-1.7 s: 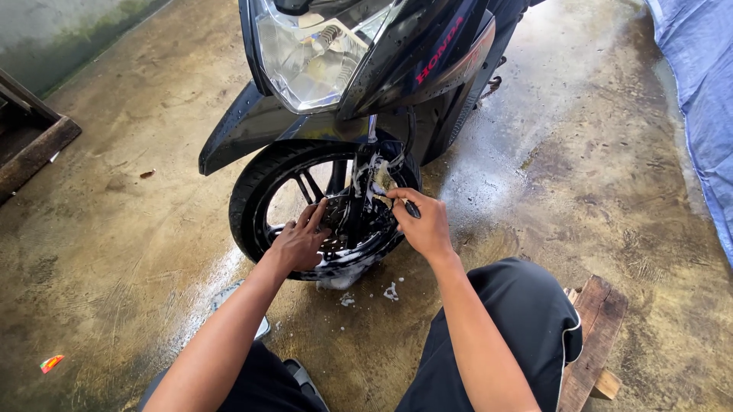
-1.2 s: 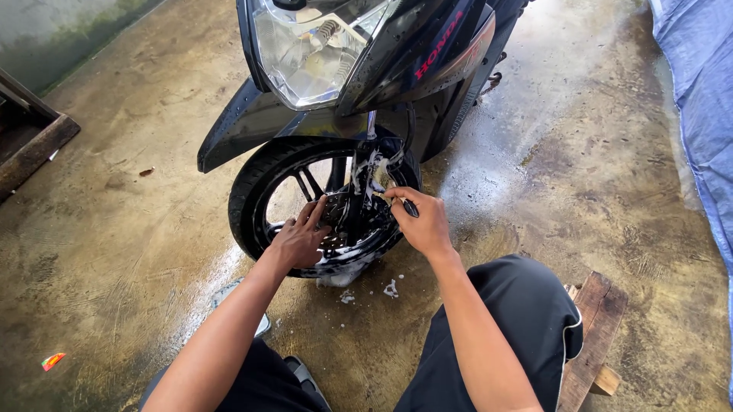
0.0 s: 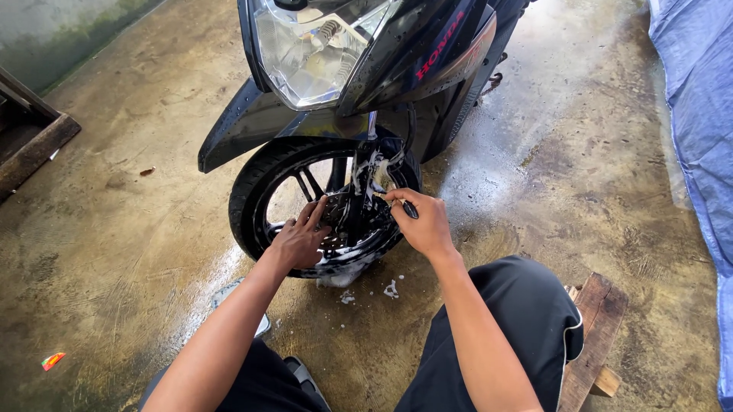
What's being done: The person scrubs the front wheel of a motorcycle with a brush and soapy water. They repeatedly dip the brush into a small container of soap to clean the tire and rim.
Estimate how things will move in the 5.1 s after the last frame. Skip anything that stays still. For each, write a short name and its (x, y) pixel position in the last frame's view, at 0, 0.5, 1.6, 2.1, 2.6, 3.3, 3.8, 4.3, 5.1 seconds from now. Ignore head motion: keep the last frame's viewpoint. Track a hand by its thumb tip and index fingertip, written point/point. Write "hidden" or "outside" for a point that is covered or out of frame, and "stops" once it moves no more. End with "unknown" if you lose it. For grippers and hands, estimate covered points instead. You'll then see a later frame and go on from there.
paintbrush with black handle: (393, 192) (395, 190) (393, 189) (395, 190) (393, 191) (391, 187) (391, 180) (386, 178) (380, 182)
left hand: (315, 253)/(326, 229) (316, 253)/(326, 229) (316, 252)/(326, 227) (315, 253)/(329, 217) (313, 238)/(320, 200) (313, 240)/(323, 204) (315, 241)/(324, 205) (318, 244)/(331, 205) (317, 244)/(334, 207)

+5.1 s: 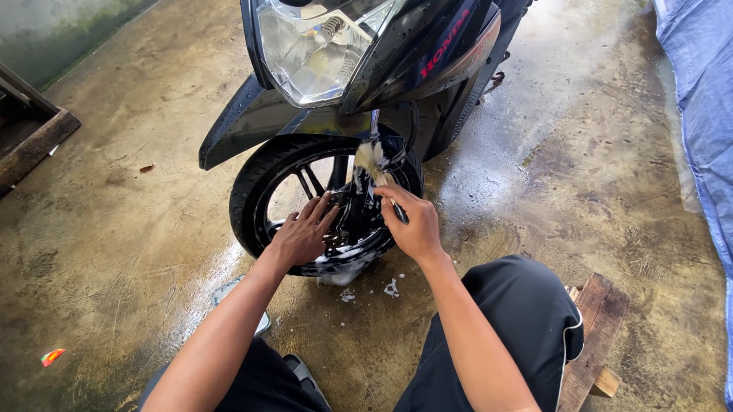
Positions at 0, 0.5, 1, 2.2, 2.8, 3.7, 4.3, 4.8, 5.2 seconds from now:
paintbrush with black handle: (381, 181) (385, 181) (382, 191) (369, 203) (376, 188) (376, 198) (382, 182) (381, 184) (372, 199)
right hand: (390, 200)/(376, 191) (391, 198)/(378, 189) (389, 201)/(377, 197) (374, 212)/(362, 208) (384, 199)/(371, 192) (383, 207)/(373, 205) (390, 198)/(377, 192) (386, 200)/(375, 197) (381, 209)/(370, 208)

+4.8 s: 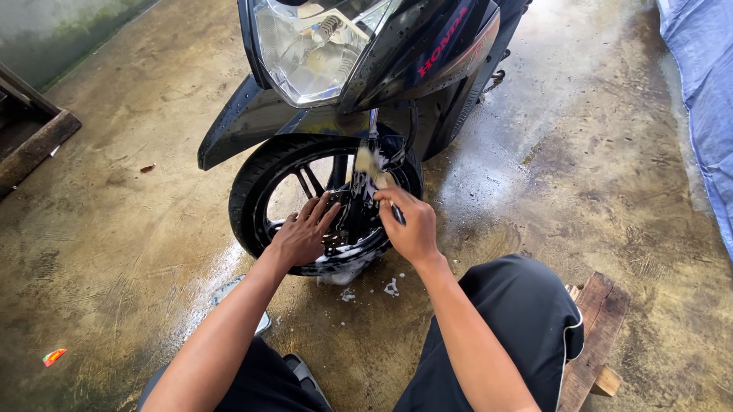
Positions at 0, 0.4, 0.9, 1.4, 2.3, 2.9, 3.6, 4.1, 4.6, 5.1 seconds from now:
paintbrush with black handle: (380, 183) (371, 198) (372, 194) (370, 192) (379, 191) (393, 183) (386, 205) (389, 218) (378, 232) (377, 231)
right hand: (385, 199)/(374, 196) (380, 208)/(369, 206) (380, 206)/(368, 202) (377, 207)/(364, 203) (385, 200)/(373, 195) (399, 196)/(385, 191) (389, 217)/(376, 214) (394, 221)/(383, 217) (381, 244)/(371, 236) (381, 241)/(370, 233)

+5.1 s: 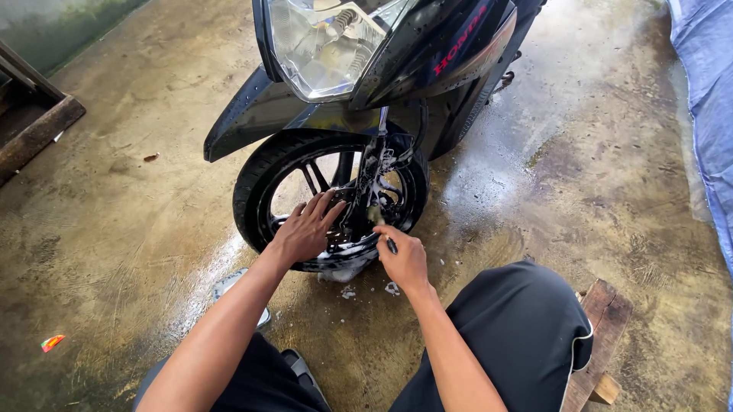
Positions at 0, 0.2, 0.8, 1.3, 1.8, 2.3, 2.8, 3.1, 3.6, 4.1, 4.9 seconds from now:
paintbrush with black handle: (383, 230) (385, 225) (378, 234) (309, 258) (265, 304) (257, 308) (258, 296) (262, 294) (282, 280) (347, 221) (378, 215)
left hand: (320, 237)/(340, 201) (320, 239)/(340, 201) (307, 239)/(326, 200) (235, 261)/(229, 225) (189, 289)/(171, 258) (189, 281)/(168, 249) (194, 285)/(174, 251) (195, 284)/(177, 247) (223, 254)/(224, 212) (297, 215)/(307, 174) (295, 228)/(312, 195)
right hand: (387, 240)/(375, 231) (389, 237)/(379, 230) (385, 244)/(376, 239) (316, 267)/(307, 264) (269, 313)/(264, 313) (258, 314)/(254, 313) (263, 299)/(258, 296) (266, 299)/(261, 295) (285, 282)/(280, 279) (354, 229)/(345, 225) (384, 224)/(372, 217)

